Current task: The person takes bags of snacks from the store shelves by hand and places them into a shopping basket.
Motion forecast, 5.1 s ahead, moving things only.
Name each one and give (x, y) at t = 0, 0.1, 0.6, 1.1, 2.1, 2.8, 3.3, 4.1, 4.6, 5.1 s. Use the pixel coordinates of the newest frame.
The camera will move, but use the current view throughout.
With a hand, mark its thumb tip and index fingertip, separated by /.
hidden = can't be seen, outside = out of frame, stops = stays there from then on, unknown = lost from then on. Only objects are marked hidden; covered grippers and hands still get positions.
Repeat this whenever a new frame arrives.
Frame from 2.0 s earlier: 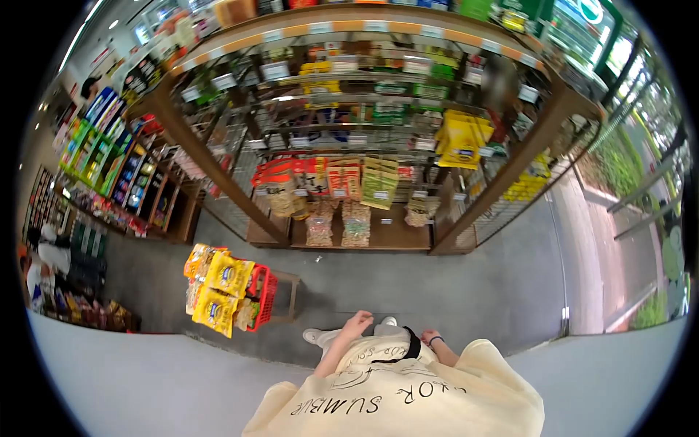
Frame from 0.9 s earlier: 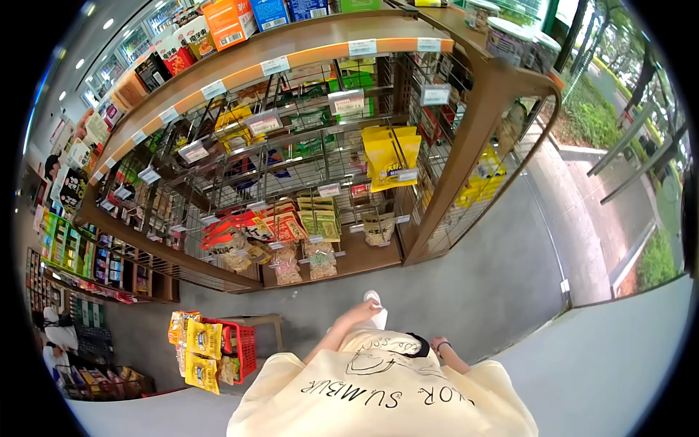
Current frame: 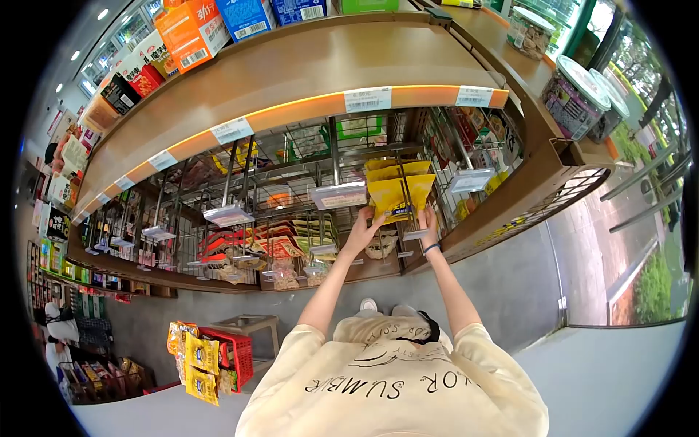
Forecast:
yellow snack bag: (400, 198) (400, 199) (400, 219) (405, 241) (411, 294) (339, 373) (293, 416) (232, 422) (186, 390) (178, 380)
left hand: (382, 218)/(373, 209) (383, 216)/(374, 210) (381, 225)/(380, 216) (386, 247)/(384, 241) (392, 306)/(395, 304) (331, 383)/(338, 375) (287, 426)/(293, 419) (242, 430)/(240, 427) (188, 400)/(190, 397) (177, 390)/(182, 390)
right hand: (418, 212)/(427, 206) (418, 212)/(423, 207) (419, 229)/(411, 230) (425, 247)/(416, 257) (434, 293)/(427, 299) (350, 359)/(345, 353) (300, 401)/(303, 396) (228, 410)/(232, 407) (190, 379)/(193, 378) (180, 369)/(182, 362)

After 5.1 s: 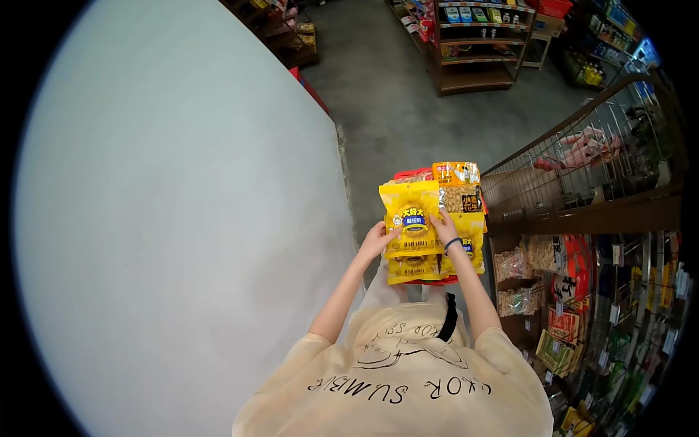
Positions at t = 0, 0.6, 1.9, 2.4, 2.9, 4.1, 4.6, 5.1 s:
yellow snack bag: (413, 219) (410, 199) stops
left hand: (400, 229)/(396, 228) (397, 210)/(391, 209) (366, 226)/(367, 225) (354, 284)/(349, 281) (399, 314)/(396, 309) (503, 402)/(505, 397) (560, 417)/(567, 410) (574, 422)/(580, 409)
right hand: (429, 215)/(434, 208) (426, 198)/(432, 195) (374, 242)/(375, 231) (413, 325)/(418, 316) (426, 396)/(426, 393) (472, 419)/(472, 419) (551, 426)/(549, 429) (567, 435)/(567, 428)

